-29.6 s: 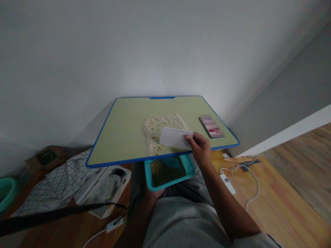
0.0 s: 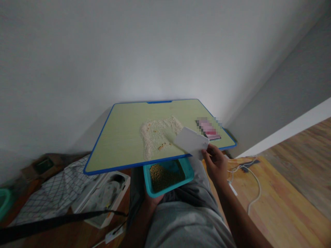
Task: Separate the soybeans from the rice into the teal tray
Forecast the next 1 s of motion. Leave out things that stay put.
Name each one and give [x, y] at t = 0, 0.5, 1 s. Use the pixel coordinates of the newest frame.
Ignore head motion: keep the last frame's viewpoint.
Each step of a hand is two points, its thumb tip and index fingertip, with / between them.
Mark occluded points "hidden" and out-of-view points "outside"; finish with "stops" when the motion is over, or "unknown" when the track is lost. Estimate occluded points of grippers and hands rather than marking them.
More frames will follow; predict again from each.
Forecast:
white plastic scraper card: [191, 143] [186, 141] [182, 145]
right hand: [202, 150]/[201, 146] [198, 148]/[197, 143] [195, 149]/[193, 145]

